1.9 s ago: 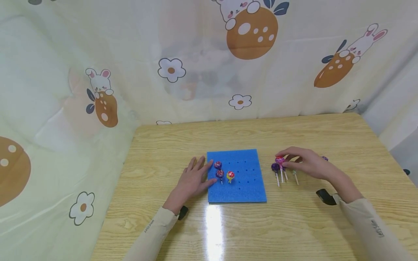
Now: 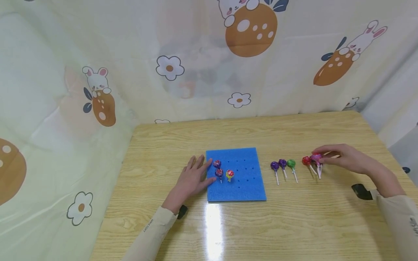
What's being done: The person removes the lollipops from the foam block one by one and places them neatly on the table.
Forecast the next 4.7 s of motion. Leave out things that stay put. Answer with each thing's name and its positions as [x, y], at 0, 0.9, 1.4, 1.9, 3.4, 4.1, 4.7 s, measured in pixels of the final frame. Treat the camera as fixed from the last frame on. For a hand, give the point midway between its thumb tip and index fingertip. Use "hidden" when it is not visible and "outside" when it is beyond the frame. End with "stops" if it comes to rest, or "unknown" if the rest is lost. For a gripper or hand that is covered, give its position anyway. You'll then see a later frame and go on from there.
pink lollipop: [317, 159] [332, 159] [331, 160] [330, 158] hidden [331, 158] [331, 158]
right hand: [320, 156] [333, 157] [332, 157] [333, 155] [311, 152] [294, 156] [274, 163]

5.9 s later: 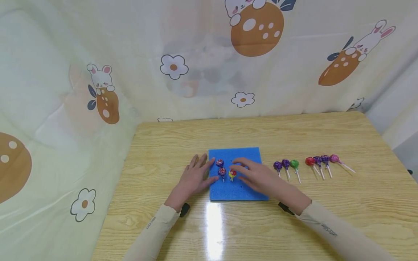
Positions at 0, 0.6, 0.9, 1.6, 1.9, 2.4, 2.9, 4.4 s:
yellow lollipop: [233, 174] [232, 174] [232, 174] [236, 169] [238, 172] [243, 172] [249, 171] [268, 168]
right hand: [240, 172] [238, 173] [238, 172] [242, 168] [244, 171] [249, 170] [255, 170] [273, 167]

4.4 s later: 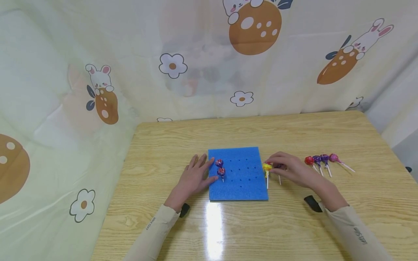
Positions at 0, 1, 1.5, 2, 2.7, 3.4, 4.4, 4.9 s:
yellow lollipop: [267, 167] [280, 167] [289, 165] [300, 165] [314, 162] [331, 162] [355, 152] [352, 153]
right hand: [273, 166] [285, 164] [294, 163] [304, 163] [318, 161] [334, 160] [357, 151] [354, 153]

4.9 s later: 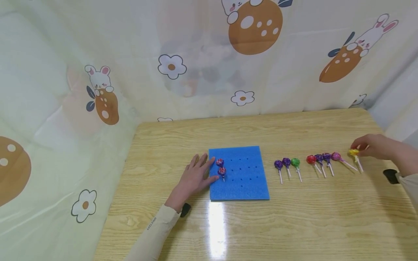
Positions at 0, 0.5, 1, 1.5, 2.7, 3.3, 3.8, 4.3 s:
yellow lollipop: [354, 153] [348, 157] stops
right hand: [357, 153] [350, 156] [350, 155] [352, 153] [331, 148] [312, 151] [301, 154] [289, 156]

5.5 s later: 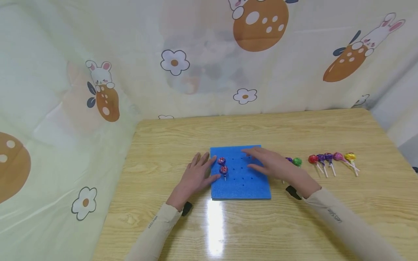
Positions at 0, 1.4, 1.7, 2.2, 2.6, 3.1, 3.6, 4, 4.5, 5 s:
purple lollipop: [222, 161] [221, 160] [221, 160] [222, 158] [228, 154] [235, 165] [241, 166] [249, 165] [264, 163] [279, 161]
right hand: [250, 159] [226, 161] [226, 161] [227, 158] [233, 155] [239, 165] [244, 166] [253, 165] [266, 162] [281, 160]

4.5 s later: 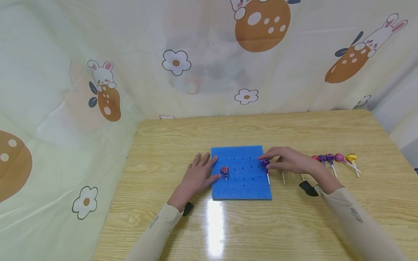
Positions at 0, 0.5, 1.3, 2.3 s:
purple lollipop: [265, 163] [281, 161] [310, 157] [346, 153]
right hand: [268, 163] [282, 160] [311, 157] [344, 150]

